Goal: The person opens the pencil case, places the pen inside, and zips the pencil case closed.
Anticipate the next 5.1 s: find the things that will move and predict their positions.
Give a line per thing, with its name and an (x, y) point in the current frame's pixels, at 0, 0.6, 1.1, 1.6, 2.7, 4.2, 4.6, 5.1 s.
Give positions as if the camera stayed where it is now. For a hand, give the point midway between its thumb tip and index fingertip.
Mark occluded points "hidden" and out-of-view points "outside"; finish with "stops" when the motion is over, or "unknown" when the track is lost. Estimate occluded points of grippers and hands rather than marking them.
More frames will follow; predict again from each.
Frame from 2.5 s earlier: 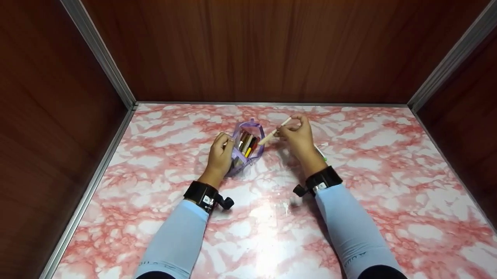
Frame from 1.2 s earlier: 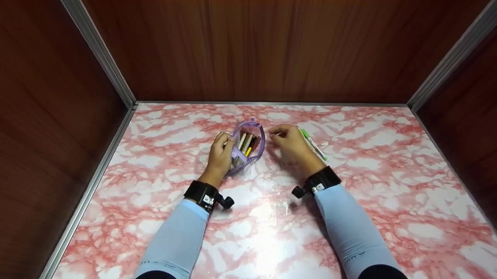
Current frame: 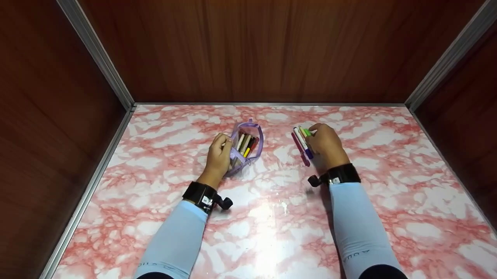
white pen with green cap: (310, 136) (312, 137) (313, 140) (316, 137) (271, 132) (247, 145) stops
right hand: (312, 132) (315, 137) (314, 132) (321, 121) (288, 120) (270, 135) (293, 124) (307, 126)

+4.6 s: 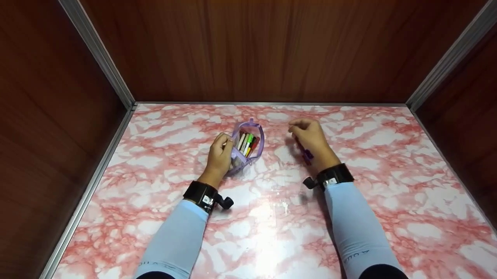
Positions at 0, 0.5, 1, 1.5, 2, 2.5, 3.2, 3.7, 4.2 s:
cream and yellow pen: (309, 140) (309, 140) (309, 140) (313, 140) (313, 140) (315, 139) (299, 134) (270, 133) (253, 145)
right hand: (294, 124) (308, 126) (312, 130) (314, 133) (313, 132) (316, 127) (310, 116) (289, 120) (265, 132)

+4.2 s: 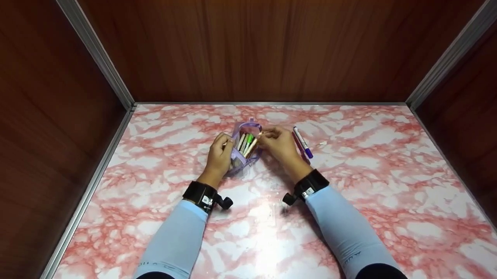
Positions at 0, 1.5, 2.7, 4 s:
magenta pen: (300, 147) (300, 146) (306, 144) (260, 139)
white marker with purple cap: (303, 143) (331, 144) (338, 135) (338, 135)
right hand: (264, 132) (300, 130) (308, 132) (276, 125)

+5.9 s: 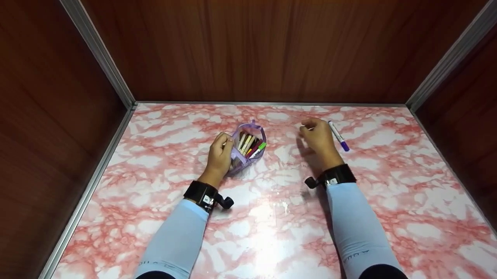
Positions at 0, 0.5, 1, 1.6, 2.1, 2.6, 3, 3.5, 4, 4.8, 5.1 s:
purple mesh pencil case: (248, 147) (248, 147) (248, 148) (248, 148) (248, 148) (247, 147) (246, 148) (245, 147) (249, 145) (258, 138) (258, 139)
white marker with purple cap: (339, 136) (335, 132) (332, 129) (318, 138) (289, 132) (257, 140) (249, 144) (253, 141) stops
left hand: (237, 140) (237, 140) (237, 140) (237, 141) (237, 141) (236, 140) (235, 139) (231, 136) (233, 136) (247, 152) (247, 152)
right hand: (305, 124) (332, 123) (338, 129) (324, 120) (297, 118) (269, 129) (261, 136) (272, 139) (272, 137) (280, 121) (280, 123)

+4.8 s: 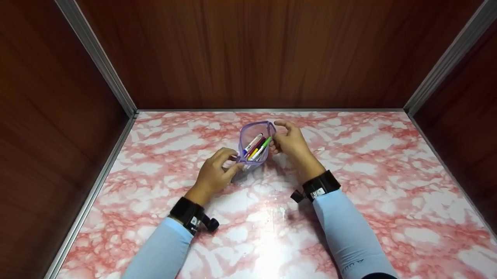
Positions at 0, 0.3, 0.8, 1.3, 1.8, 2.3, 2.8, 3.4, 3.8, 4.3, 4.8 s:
purple mesh pencil case: (256, 144) (255, 145) (250, 143) (247, 145) (246, 145) (253, 146) (261, 147) (263, 148) (263, 150) (263, 151) (263, 160)
left hand: (244, 158) (245, 158) (242, 158) (243, 159) (246, 160) (246, 162) (251, 167) (255, 171) (260, 172) (272, 177) (252, 163)
right hand: (277, 127) (277, 130) (253, 153) (251, 157) (251, 153) (259, 138) (279, 115) (280, 115) (272, 131) (276, 146) (286, 147)

